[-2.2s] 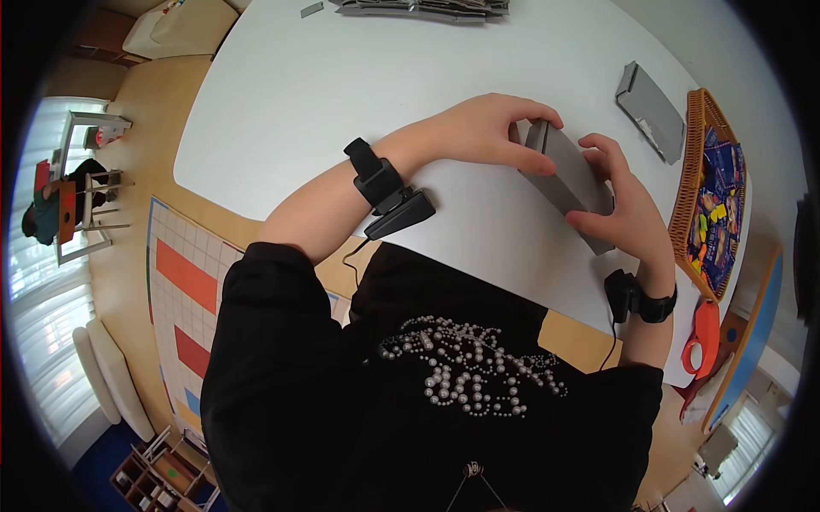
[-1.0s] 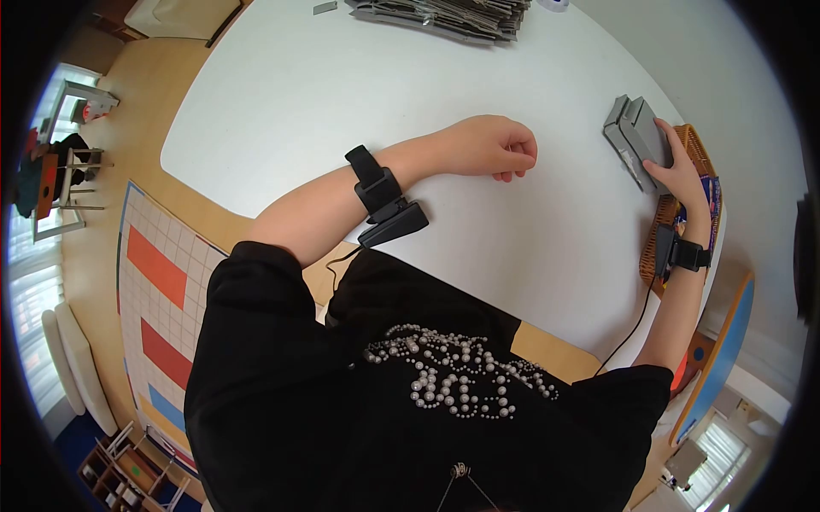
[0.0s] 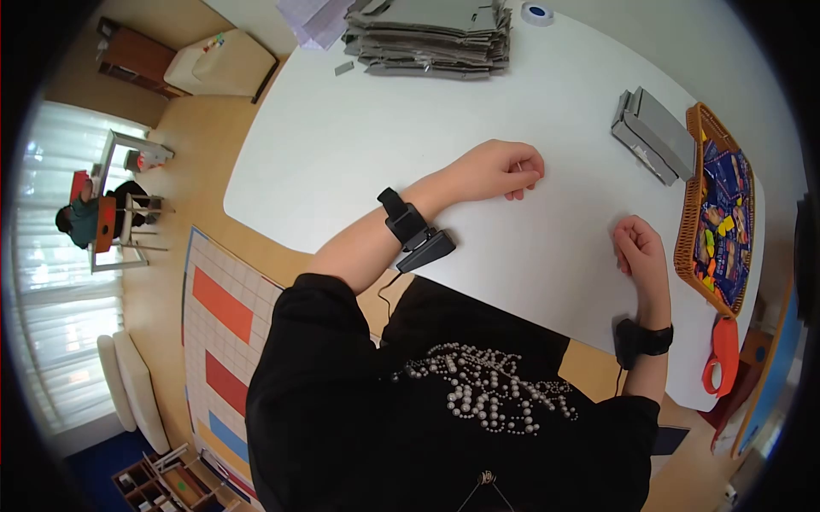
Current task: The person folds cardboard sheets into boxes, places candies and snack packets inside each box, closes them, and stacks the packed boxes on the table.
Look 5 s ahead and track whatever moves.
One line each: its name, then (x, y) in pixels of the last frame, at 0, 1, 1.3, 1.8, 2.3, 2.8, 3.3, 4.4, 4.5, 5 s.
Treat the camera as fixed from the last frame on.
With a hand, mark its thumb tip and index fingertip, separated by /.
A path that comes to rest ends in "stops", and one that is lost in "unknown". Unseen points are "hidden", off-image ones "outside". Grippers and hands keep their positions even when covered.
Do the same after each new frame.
grey cardboard box: (423, 13) outside outside outside (616, 207) (597, 196) (588, 191) stops
bunch of colorful wrapped candies: hidden hidden hidden hidden hidden (711, 245) (711, 245) (725, 233) (704, 232) (585, 234)
left hand: (535, 180)/(537, 184) (435, 9)/(434, 1) (417, 7)/outside outside (578, 250)/(601, 226) (546, 173)/(556, 159) (540, 175)/(556, 158) (541, 176)/(555, 164) stops
right hand: (617, 229)/(616, 234) (635, 239)/(630, 224) (673, 214)/(663, 195) (686, 209)/(676, 188) (635, 235)/(627, 205) (641, 238)/(632, 212) (712, 261)/(729, 243) (720, 244)/(730, 228) (702, 242)/(713, 220) (591, 248)/(589, 218)

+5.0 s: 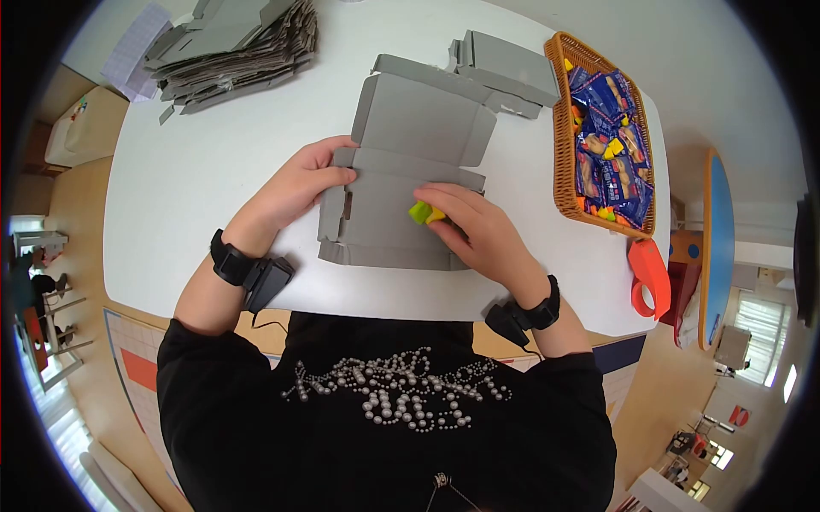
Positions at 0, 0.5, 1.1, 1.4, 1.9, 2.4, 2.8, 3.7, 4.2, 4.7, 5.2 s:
blue snack packet: (591, 177) (595, 174) (600, 172) (561, 161) (426, 219) (416, 220) (414, 210) (417, 204) (414, 204) (415, 202) (407, 189)
left hand: (354, 172)/(369, 154) (343, 170)/(366, 149) (343, 167)/(363, 148) (342, 166)/(363, 146) (343, 166)/(366, 148) (344, 166)/(364, 150) (327, 163)/(365, 146) (359, 187)/(378, 142) (365, 181)/(374, 146) (347, 186)/(370, 149) (360, 165)/(372, 148)
right hand: (435, 227)/(418, 197) (581, 173)/(585, 156) (610, 183)/(614, 167) (586, 187)/(587, 181) (477, 205)/(460, 194) (448, 251)/(436, 233) (435, 259)/(423, 219) (442, 243)/(431, 211) (437, 243)/(430, 212) (438, 242)/(447, 218) (441, 238)/(439, 213)

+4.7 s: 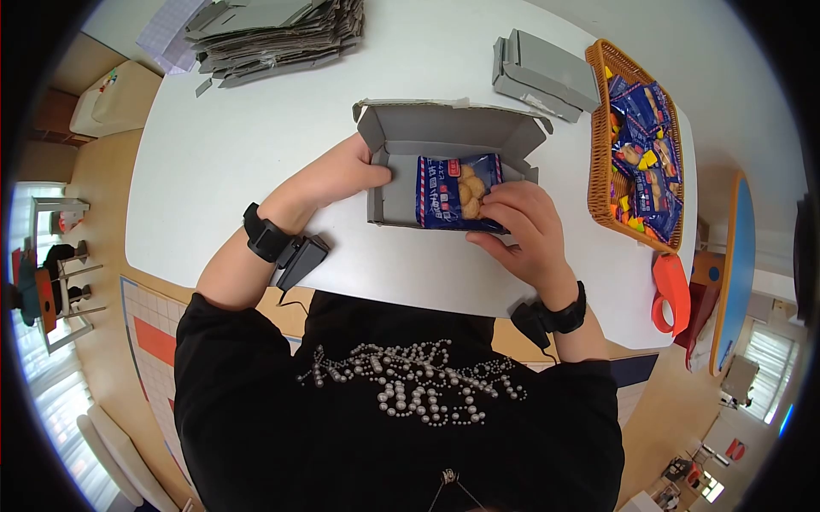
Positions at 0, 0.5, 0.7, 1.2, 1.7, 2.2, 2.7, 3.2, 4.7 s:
grey cardboard box: (451, 156) (453, 146) (443, 126) (442, 136) (440, 134) (441, 144) (445, 154) (444, 154) (446, 181)
bunch of colorful wrapped candies: hidden hidden hidden (485, 178) (486, 172) (487, 186) (488, 200) hidden hidden
blue snack packet: (459, 191) (451, 178) (448, 157) (432, 167) (431, 167) (430, 178) (435, 190) (428, 185) (435, 198)
left hand: (389, 170)/(413, 136) (404, 150)/(415, 135) (397, 140)/(411, 121) (395, 140)/(412, 125) (396, 141)/(411, 127) (396, 145)/(412, 130) (405, 155)/(423, 137) (401, 152)/(419, 135) (408, 195)/(427, 148)
right hand: (475, 233)/(488, 210) (478, 230)/(481, 204) (502, 219)/(523, 194) (503, 224)/(506, 194) (507, 221)/(527, 175) (496, 235)/(488, 199) (499, 243)/(496, 215) (500, 239)/(497, 204) (500, 196)/(513, 155)

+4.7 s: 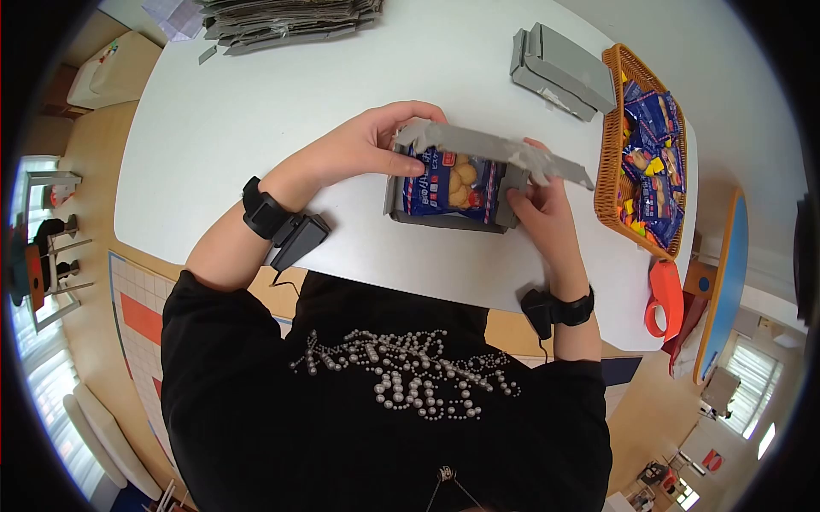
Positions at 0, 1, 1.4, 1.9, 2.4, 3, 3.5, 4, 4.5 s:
grey cardboard box: (461, 166) (468, 175) (466, 177) (468, 181) (466, 181) (462, 168) (466, 142) (473, 134) (469, 146)
blue snack packet: (448, 183) (452, 196) (452, 199) (453, 205) (449, 204) (450, 190) (448, 169) (457, 159) (454, 160)
left hand: (424, 177)/(445, 130) (419, 174)/(451, 136) (417, 172)/(451, 136) (414, 179)/(452, 140) (421, 183)/(447, 142) (421, 165)/(447, 129) (419, 122)/(440, 113) (404, 96)/(433, 101) (401, 103)/(427, 104)
right hand: (513, 187)/(528, 147) (519, 194)/(514, 146) (523, 202)/(507, 153) (509, 191)/(510, 154) (504, 191)/(507, 151) (513, 197)/(506, 149) (516, 184)/(516, 139) (526, 175)/(526, 146) (529, 176)/(534, 136)

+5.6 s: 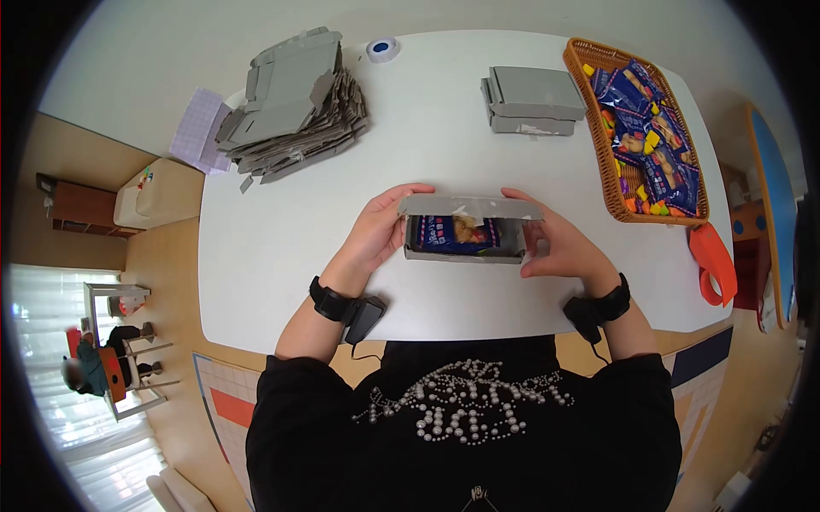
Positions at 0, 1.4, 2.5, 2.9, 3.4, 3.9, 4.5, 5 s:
grey cardboard box: (468, 224) (471, 221) (469, 242) (465, 247) (458, 259) (470, 278) (472, 280) (465, 267)
left hand: (408, 189)/(430, 188) (429, 226)/(419, 185) (435, 240)/(438, 200) (435, 237)/(440, 210) (436, 233)/(441, 222) (442, 249)/(445, 238) (451, 248)/(452, 238) (450, 240)/(450, 230)
right hand: (519, 266)/(501, 203) (551, 204)/(546, 189) (544, 215)/(537, 198) (528, 238)/(526, 214) (517, 244)/(520, 239) (502, 266)/(509, 253) (490, 238)/(493, 237) (495, 239)/(494, 235)

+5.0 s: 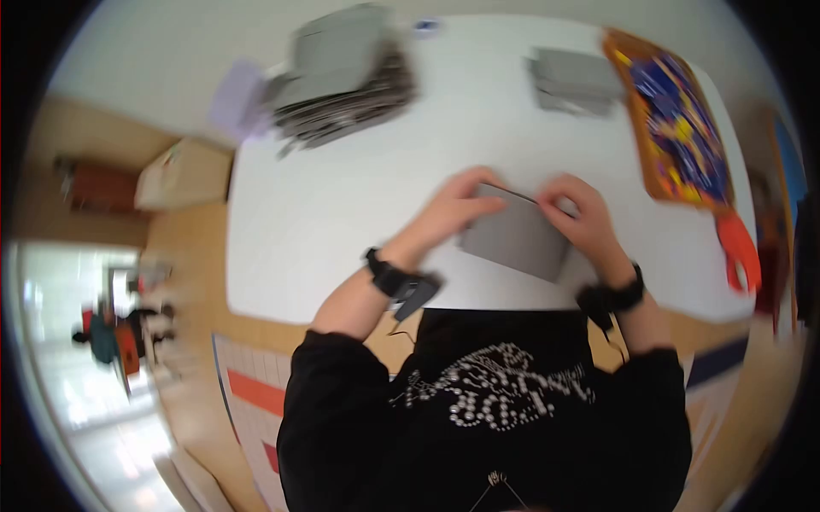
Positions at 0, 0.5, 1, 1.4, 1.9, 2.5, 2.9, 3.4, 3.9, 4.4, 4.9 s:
grey cardboard box: (516, 232) (507, 241) (511, 246) (513, 253) (514, 254) (515, 254) (517, 245) (514, 247) (539, 201) (573, 53) (557, 71)
left hand: (503, 204)/(502, 195) (495, 202)/(494, 195) (499, 212)/(499, 203) (500, 223)/(503, 214) (501, 225)/(504, 216) (502, 227)/(509, 215) (500, 212)/(509, 192) (498, 213)/(507, 192) (455, 160)/(504, 190) (459, 162)/(502, 198) (473, 165)/(505, 198)
right hand: (546, 206)/(545, 201) (541, 218)/(529, 211) (554, 205)/(547, 194) (544, 205)/(529, 202) (540, 220)/(525, 209) (540, 227)/(526, 216) (543, 218)/(527, 208) (538, 222)/(523, 209) (566, 195)/(553, 175) (609, 74)/(608, 42) (579, 102)/(573, 76)

